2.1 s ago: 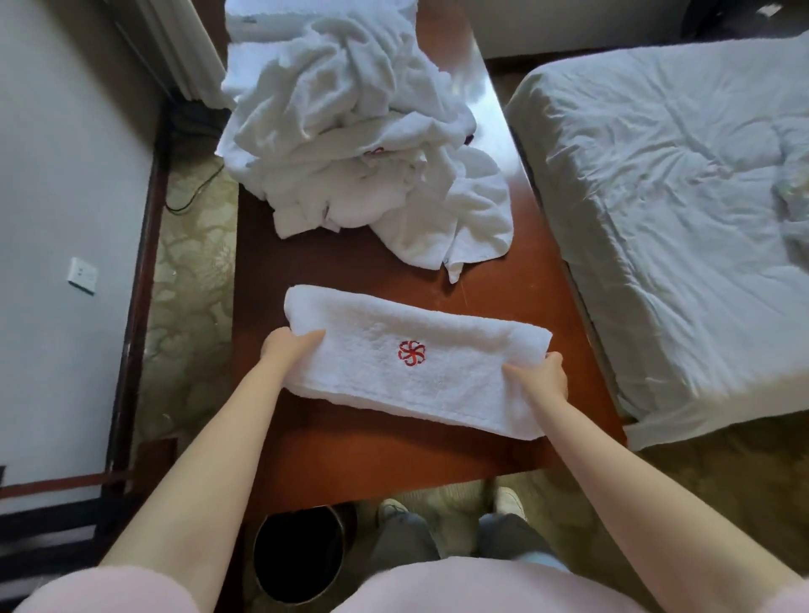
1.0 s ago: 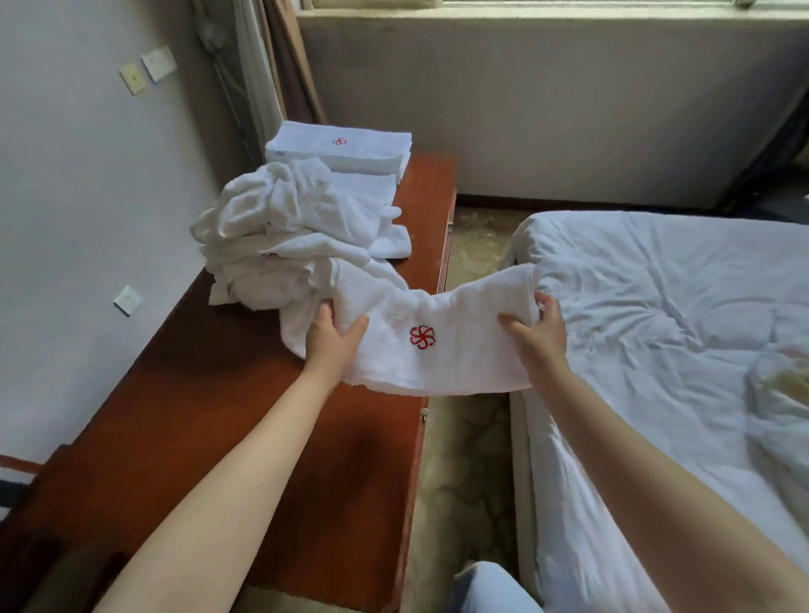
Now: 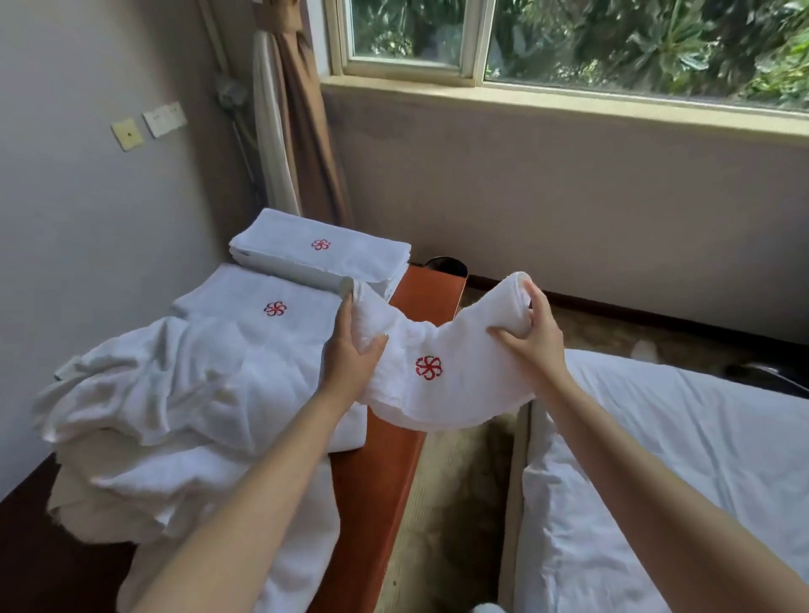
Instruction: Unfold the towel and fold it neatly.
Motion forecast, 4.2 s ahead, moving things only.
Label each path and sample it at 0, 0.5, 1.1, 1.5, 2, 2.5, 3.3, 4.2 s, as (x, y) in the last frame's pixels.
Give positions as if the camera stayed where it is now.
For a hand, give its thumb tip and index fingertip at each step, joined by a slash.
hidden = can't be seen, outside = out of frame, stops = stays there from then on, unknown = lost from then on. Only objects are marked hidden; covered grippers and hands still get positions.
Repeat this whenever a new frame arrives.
folded white towel with red flower logo: (432, 372) (401, 223) (333, 201) (336, 210) (338, 211) (330, 219) (322, 248) (328, 238)
left hand: (388, 325)/(348, 278) (337, 186)/(314, 144) (288, 149)/(280, 145) (296, 162)/(289, 159) (297, 177)/(292, 175) (274, 185)/(264, 184) (253, 235)/(240, 236) (318, 248)/(302, 241)
right hand: (493, 325)/(521, 275) (447, 196)/(459, 183) (383, 249)/(397, 247) (387, 256)/(405, 251) (385, 230)/(398, 222) (300, 197)/(305, 183) (285, 221)/(286, 216) (360, 246)/(347, 239)

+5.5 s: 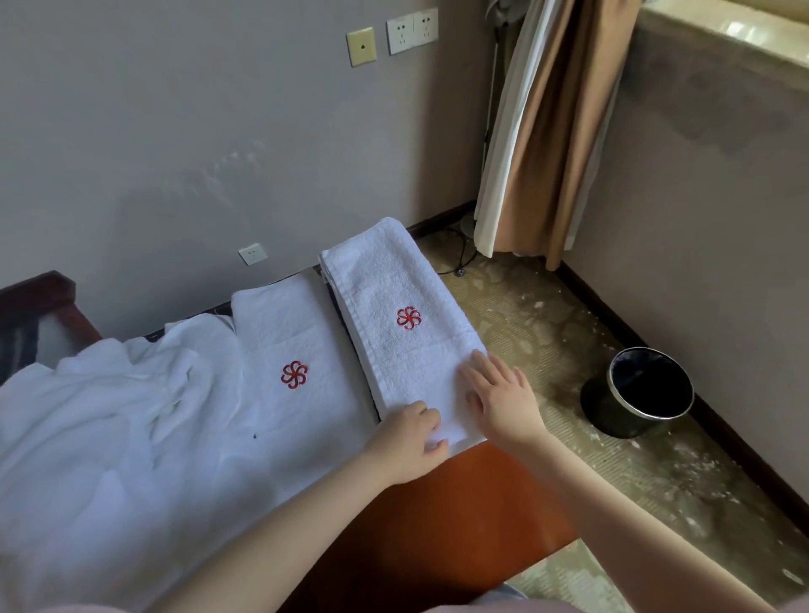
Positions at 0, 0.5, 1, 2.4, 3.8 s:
loose white towel with red flower logo: (120, 436) (120, 436) (165, 455) outside outside
left hand: (441, 434)/(429, 426) (327, 387)/(332, 385) (12, 438)/(39, 419) outside outside
right hand: (472, 394)/(464, 365) (380, 389)/(375, 358) (84, 458)/(117, 415) outside outside

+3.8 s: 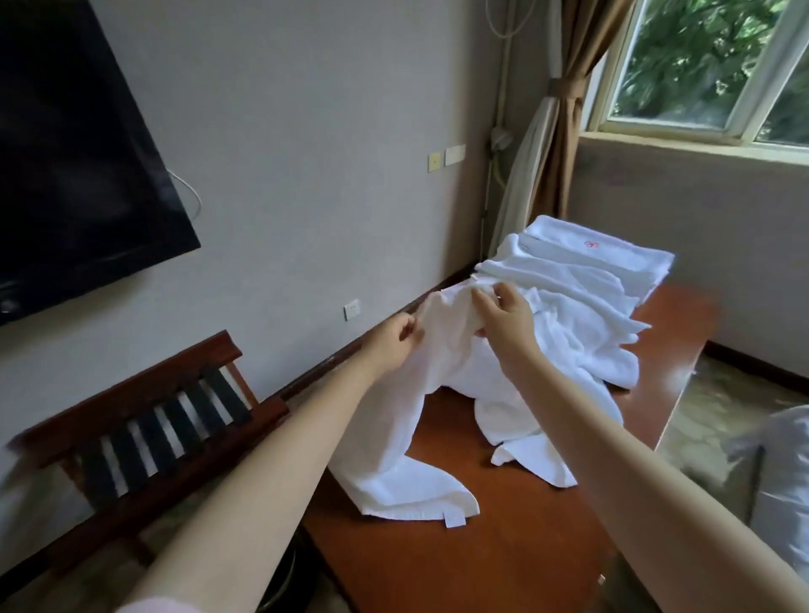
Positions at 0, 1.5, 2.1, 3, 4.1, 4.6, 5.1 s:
loose white towel with red flower logo: (404, 398) (393, 415) (431, 349) (412, 406) (469, 343) (480, 319) (470, 344)
left hand: (420, 333)/(417, 343) (384, 350)/(375, 341) (382, 279)/(375, 276) (407, 336)/(388, 339) (406, 197)/(406, 209) (409, 181)/(407, 192) (398, 235)/(396, 242)
right hand: (477, 299)/(485, 316) (406, 383)/(411, 353) (464, 318)/(474, 311) (424, 376)/(435, 397) (588, 304)/(594, 336) (635, 310)/(661, 323) (610, 351)/(616, 357)

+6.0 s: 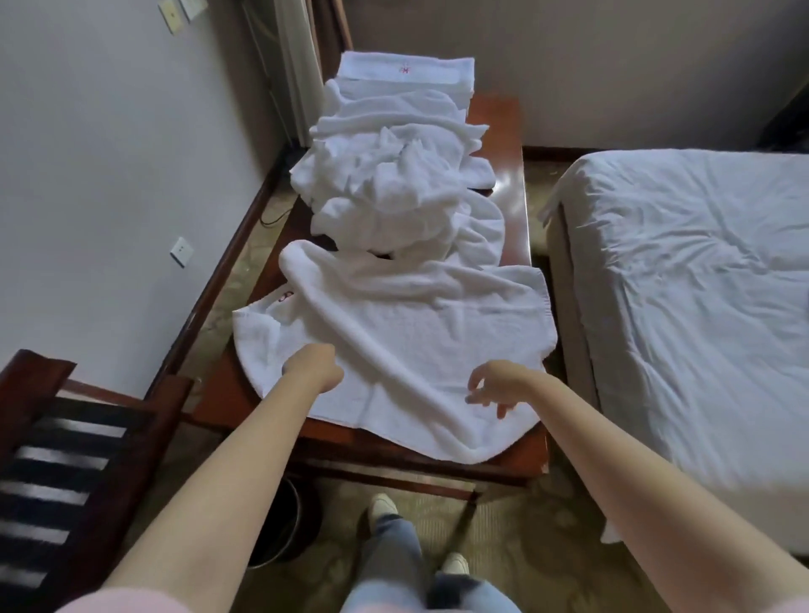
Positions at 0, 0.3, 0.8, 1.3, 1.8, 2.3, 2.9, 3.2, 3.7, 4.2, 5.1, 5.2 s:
loose white towel with red flower logo: (404, 348) (404, 348) (390, 353) (369, 342) (325, 340) (287, 320) (320, 310) (249, 250) outside (168, 124) (454, 285) (461, 304)
left hand: (333, 364)/(328, 364) (345, 352)/(339, 355) (249, 299)/(233, 300) (189, 307)/(191, 310) (171, 285)/(173, 290) (102, 247)/(106, 256) (146, 206)/(137, 213) outside outside outside (576, 216)/(568, 225) (573, 231)/(565, 239)
right hand: (467, 396)/(471, 390) (447, 360)/(450, 355) (310, 293)/(314, 291) (294, 303)/(288, 292) (215, 286)/(215, 285) (197, 181)/(196, 177) (281, 165)/(288, 173) outside/(182, 19) outside outside (616, 179)/(611, 184) (619, 183)/(609, 187)

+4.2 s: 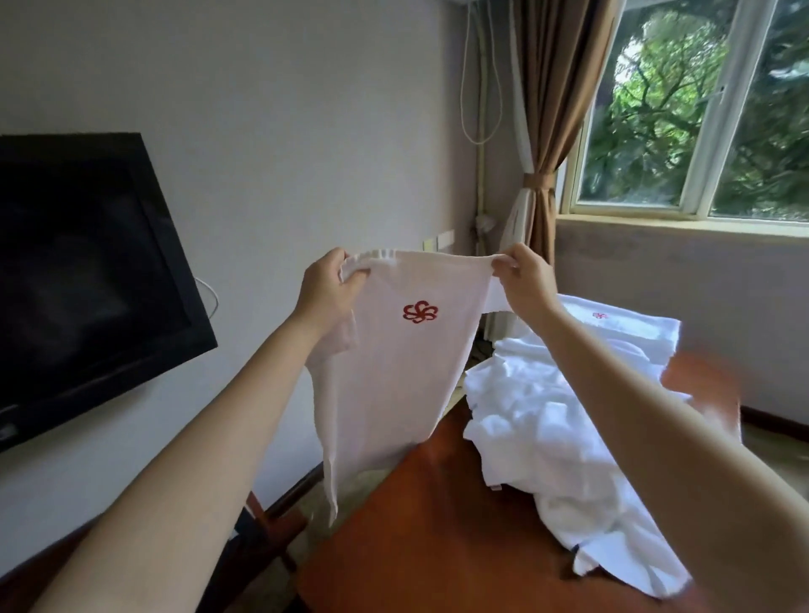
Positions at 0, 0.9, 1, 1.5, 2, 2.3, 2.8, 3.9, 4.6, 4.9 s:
loose white towel with red flower logo: (394, 360) (610, 611) outside outside (469, 593) (479, 601) outside outside (488, 610) outside
left hand: (366, 270)/(351, 280) outside outside (454, 548)/(457, 560) (378, 527)/(380, 526) (396, 531)/(395, 529) (420, 536)/(404, 534) (449, 440)/(450, 450) (468, 484)/(465, 488) (464, 570)/(450, 565)
right hand: (502, 264)/(498, 272) outside outside (605, 473)/(595, 474) (480, 482)/(476, 452) (492, 565)/(495, 540) (502, 561)/(505, 551) (522, 575)/(526, 564) (604, 510)/(615, 503) (518, 574)/(517, 558)

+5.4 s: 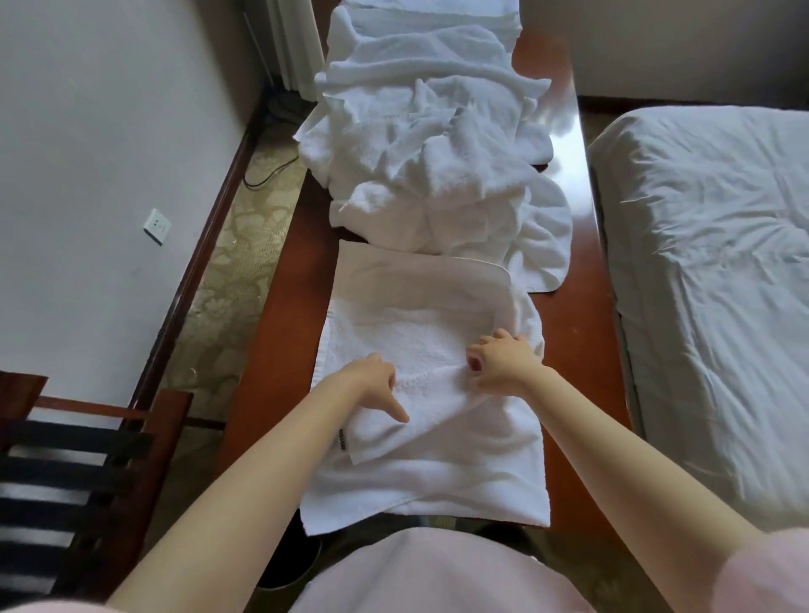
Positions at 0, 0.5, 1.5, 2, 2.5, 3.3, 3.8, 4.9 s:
loose white towel with red flower logo: (430, 398) (434, 423) (430, 405) (436, 398) (436, 397) (436, 399) (469, 488) outside
left hand: (408, 416)/(391, 392) (390, 407)/(388, 405) (342, 281)/(342, 283) (369, 272)/(364, 275) (358, 266)/(352, 276) (333, 238)/(328, 254) (270, 309)/(283, 327) unknown
right hand: (474, 375)/(474, 369) (483, 406)/(478, 394) (514, 294)/(525, 300) (537, 298)/(537, 310) (544, 303)/(544, 308) (563, 289)/(586, 296) (658, 335)/(648, 330) unknown

